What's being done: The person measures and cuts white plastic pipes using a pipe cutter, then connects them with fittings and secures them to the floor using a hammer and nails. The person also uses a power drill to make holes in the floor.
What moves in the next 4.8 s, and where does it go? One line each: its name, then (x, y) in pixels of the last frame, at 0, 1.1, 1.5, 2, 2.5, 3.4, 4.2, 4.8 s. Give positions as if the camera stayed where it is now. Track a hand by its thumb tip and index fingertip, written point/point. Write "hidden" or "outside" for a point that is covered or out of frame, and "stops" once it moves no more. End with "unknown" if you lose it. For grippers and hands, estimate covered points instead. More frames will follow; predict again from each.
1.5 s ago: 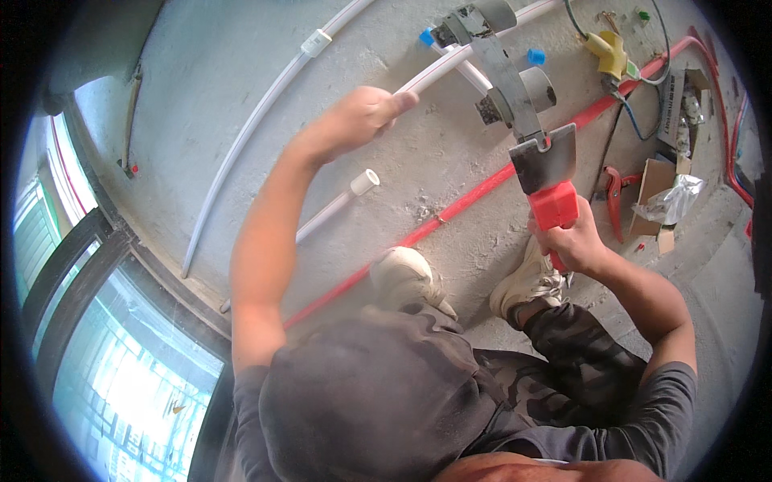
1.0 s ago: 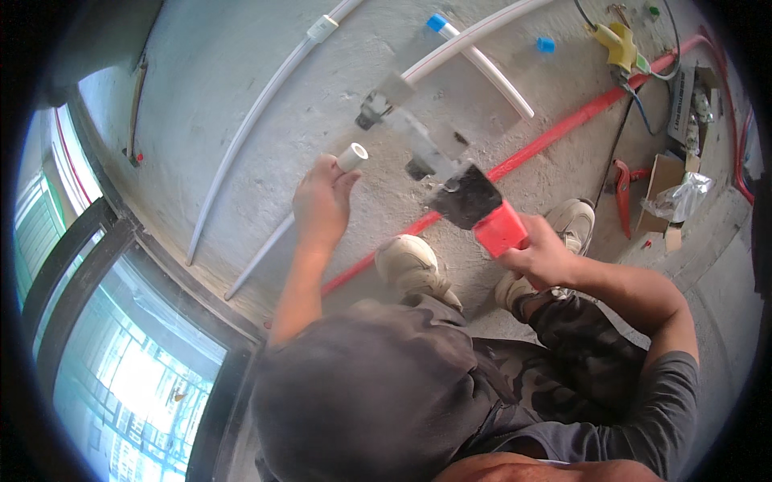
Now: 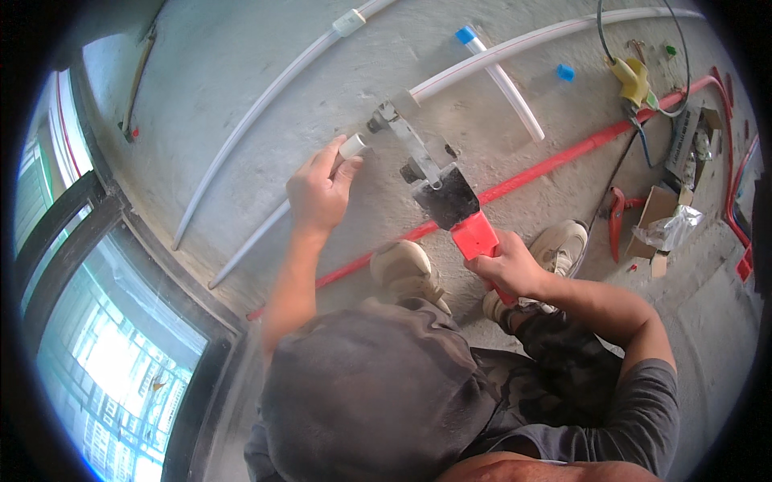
pipe welding iron with red handle: (444, 193) (451, 206) (461, 207) (476, 200) (465, 213) (462, 217) (466, 215) (458, 193)
white pipe with coupling: (283, 208) (288, 208) (282, 209) (269, 223) (289, 206) stops
left hand: (359, 159)/(343, 139) (376, 158)/(354, 153) (386, 160)/(363, 159) (393, 157)/(372, 150) (378, 160)/(368, 152) (382, 158)/(371, 149) (385, 153)/(372, 143) (392, 153)/(369, 149)
right hand: (468, 262)/(472, 257) (474, 264)/(476, 257) (480, 262)/(482, 259) (489, 260)/(491, 262) (475, 270)/(476, 264) (478, 268)/(478, 258) (495, 264)/(489, 246) (476, 91)/(463, 76)

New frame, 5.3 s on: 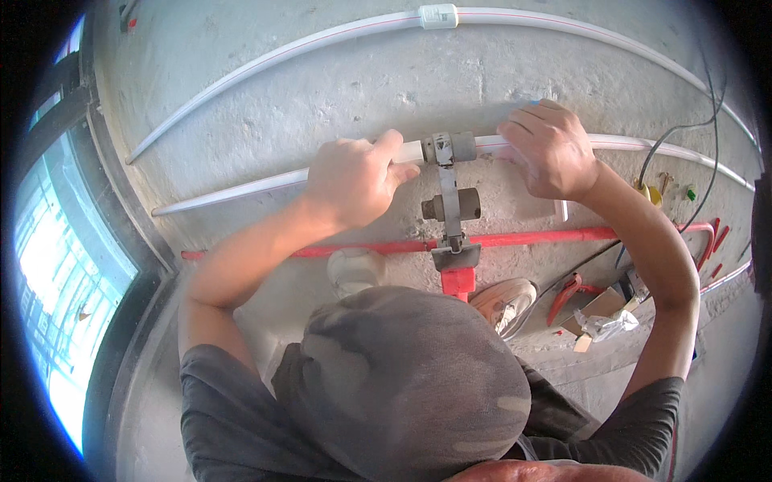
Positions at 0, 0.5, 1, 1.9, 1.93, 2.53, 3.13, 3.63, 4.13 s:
pipe welding iron with red handle: (455, 241) (455, 241) (455, 241) (430, 246) (429, 248) (414, 247) (431, 249) (440, 252) (442, 246)
left hand: (411, 170)/(386, 159) (409, 173)/(390, 158) (407, 171)/(390, 154) (399, 164)/(389, 149) (398, 164)/(388, 149) (391, 159)/(382, 148) (401, 167)/(390, 151) (402, 168)/(384, 155) (393, 162)/(399, 137)
right hand: (504, 155)/(515, 140) (506, 157)/(512, 141) (506, 156)/(507, 138) (445, 295)/(455, 275) (440, 300)/(448, 281) (424, 304)/(425, 300) (428, 303)/(428, 291) (423, 297)/(433, 300) (420, 294)/(434, 302)

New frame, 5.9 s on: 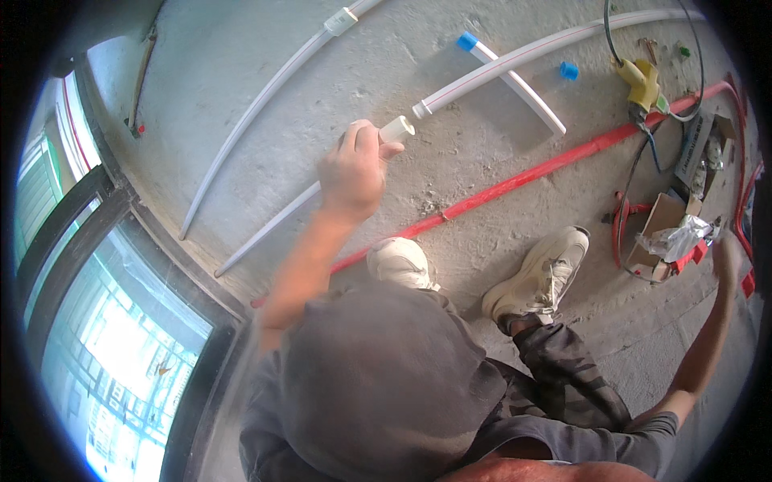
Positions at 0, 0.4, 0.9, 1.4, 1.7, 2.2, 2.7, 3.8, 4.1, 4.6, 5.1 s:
long white pipe with red stripe: (560, 41) (560, 41) (560, 41) (560, 41) (560, 41) (574, 35) (568, 38) (554, 43) (558, 37) stops
white pipe with coupling: (302, 199) (308, 191) (312, 187) (313, 185) (314, 187) (316, 183) (320, 177) stops
short white pipe with blue cap: (516, 83) (516, 83) (516, 83) (516, 83) (516, 83) (516, 83) (516, 83) (516, 83) (511, 75) (408, 103) (468, 180)
left hand: (393, 143)/(374, 137) (388, 143)/(377, 136) (394, 150)/(380, 135) (396, 147)/(383, 131) (402, 136)/(386, 130) (416, 140)/(394, 127) (409, 139)/(396, 127) (396, 137)/(395, 133) (407, 140)/(395, 126) (413, 134)/(402, 126) (414, 133)/(400, 124)
right hand: (710, 228)/(711, 223) (406, 135)/(401, 139) (403, 127)/(393, 131) (407, 125)/(397, 132) (422, 135)/(423, 139) (487, 98)/(481, 78) (482, 105)/(471, 80) (486, 105)/(490, 94) (493, 58)/(500, 35) (410, 96)/(430, 72) (519, 197)/(511, 178)

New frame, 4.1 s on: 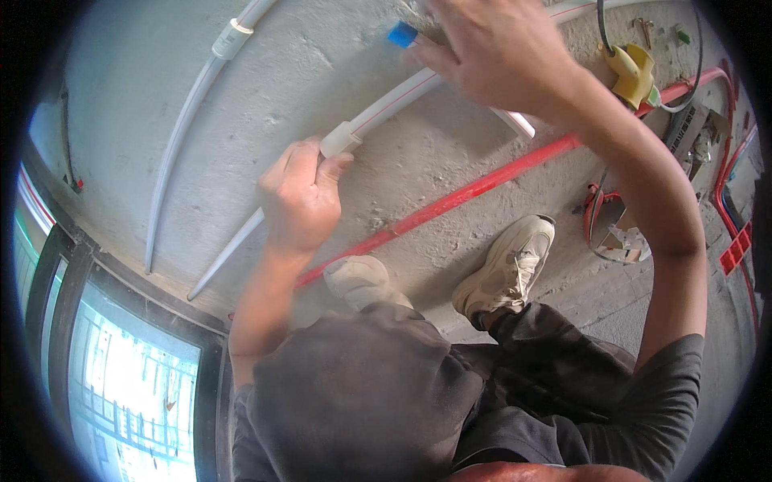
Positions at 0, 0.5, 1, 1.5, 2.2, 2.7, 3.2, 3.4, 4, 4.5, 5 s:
long white pipe with red stripe: (567, 12) (567, 12) (567, 12) (535, 15) (522, 20) (516, 21) (508, 26) (509, 24) (530, 15) (519, 22) (525, 20)
short white pipe with blue cap: (464, 78) (336, 133) (420, 186) (410, 163) stops
left hand: (342, 156)/(325, 144) (347, 151)/(332, 144) (347, 150)/(330, 143) (350, 141)/(324, 125) (341, 141)/(323, 122) (343, 149)/(331, 128) (344, 146)/(338, 137) (314, 165)/(299, 151) (308, 172)/(287, 160) (305, 176)/(288, 161) (321, 165)/(302, 168)
right hand: (440, 48)/(450, 15) (332, 118)/(355, 80) (479, 199)/(469, 180) (428, 88)/(420, 68) (421, 102)/(409, 77) (411, 114)/(383, 87) (389, 121)/(352, 103) (383, 124)/(353, 105) (432, 86)/(415, 72) (437, 85)/(424, 76) (441, 82)/(417, 61)

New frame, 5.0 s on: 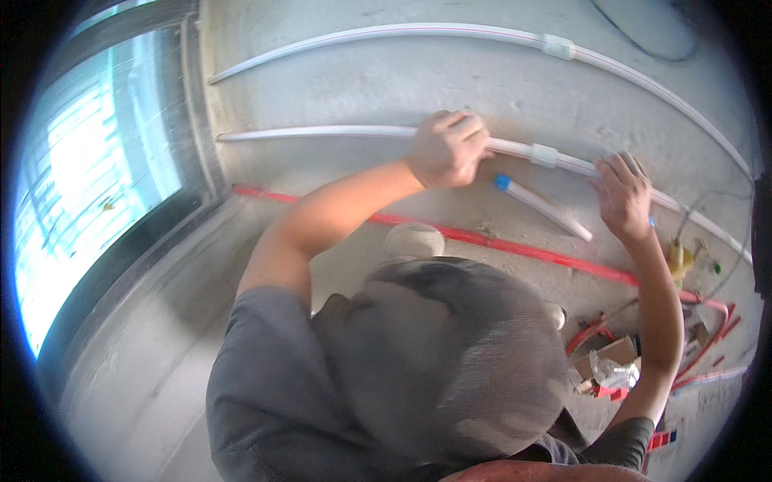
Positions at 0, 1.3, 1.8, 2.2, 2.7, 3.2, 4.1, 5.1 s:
long white pipe with red stripe: (656, 196) (658, 198) (659, 200) (608, 180) (607, 180) (607, 179) (656, 201) (653, 200)
white pipe with coupling: (380, 130) (392, 132) (410, 140) (419, 140) (420, 141) (420, 141) (411, 139) (399, 139)
right hand: (593, 185)/(597, 164) (588, 181)/(595, 168) (579, 183)/(590, 173) (582, 189)/(587, 180) (582, 189)/(584, 180) (582, 189)/(584, 181) (579, 182)/(585, 177) (575, 187)/(591, 179)

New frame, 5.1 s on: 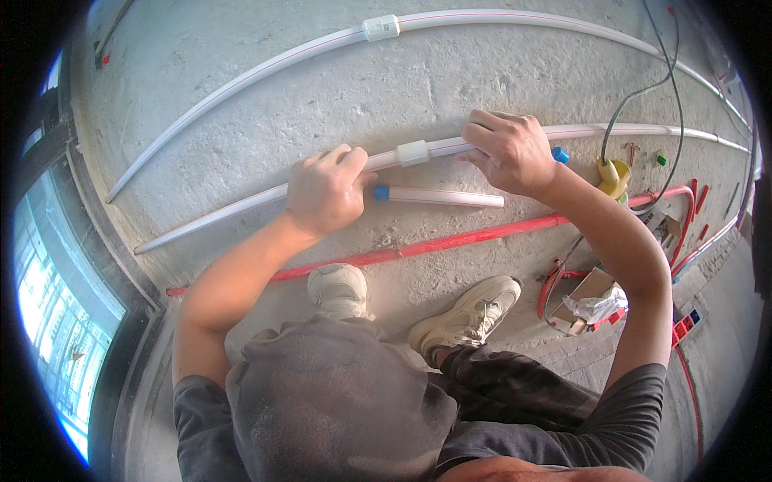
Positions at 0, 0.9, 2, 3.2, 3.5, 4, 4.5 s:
left hand: (367, 176)/(355, 171) (365, 174)/(359, 167) (373, 170)/(369, 163) (366, 172)/(358, 167) (365, 172)/(358, 165) (366, 167)/(356, 164) (373, 155)/(362, 148)

